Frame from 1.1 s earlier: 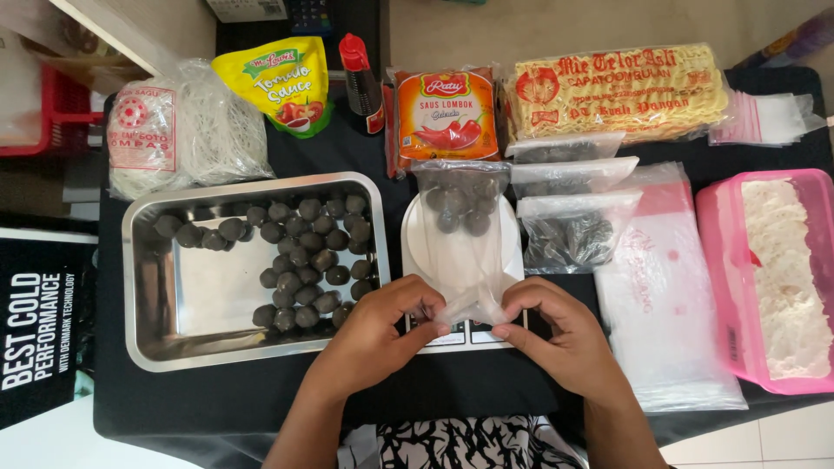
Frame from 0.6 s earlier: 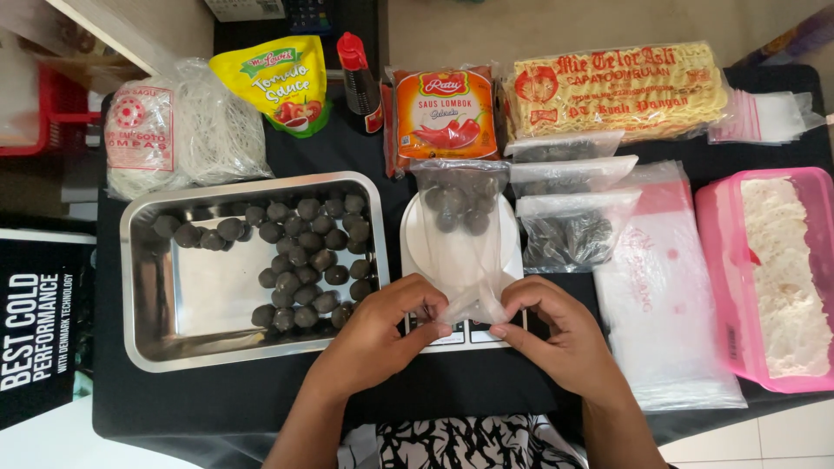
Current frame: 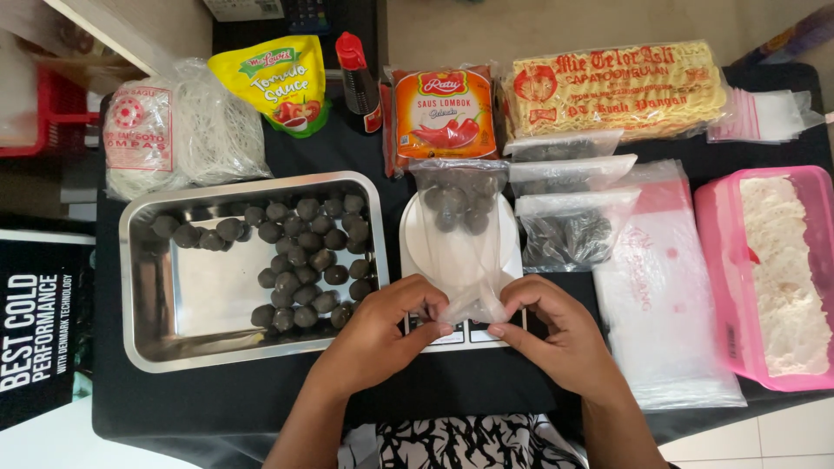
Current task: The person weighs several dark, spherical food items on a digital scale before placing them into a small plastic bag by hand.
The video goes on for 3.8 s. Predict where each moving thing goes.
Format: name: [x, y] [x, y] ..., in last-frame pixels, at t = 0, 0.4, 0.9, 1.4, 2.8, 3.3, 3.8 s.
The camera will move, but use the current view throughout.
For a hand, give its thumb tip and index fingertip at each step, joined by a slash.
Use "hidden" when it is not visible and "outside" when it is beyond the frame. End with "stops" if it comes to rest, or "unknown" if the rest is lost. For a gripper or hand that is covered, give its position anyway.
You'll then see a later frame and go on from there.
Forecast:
left hand: [451, 327]/[445, 320] [427, 317]/[432, 307] [424, 323]/[420, 318] [442, 327]/[439, 317] [434, 337]/[433, 324] [441, 335]/[433, 324] [446, 339]/[434, 328]
right hand: [493, 329]/[504, 316] [517, 310]/[531, 310] [530, 312]/[548, 320] [527, 303]/[553, 330] [534, 318]/[525, 310] [518, 329]/[520, 314] [511, 331]/[519, 320]

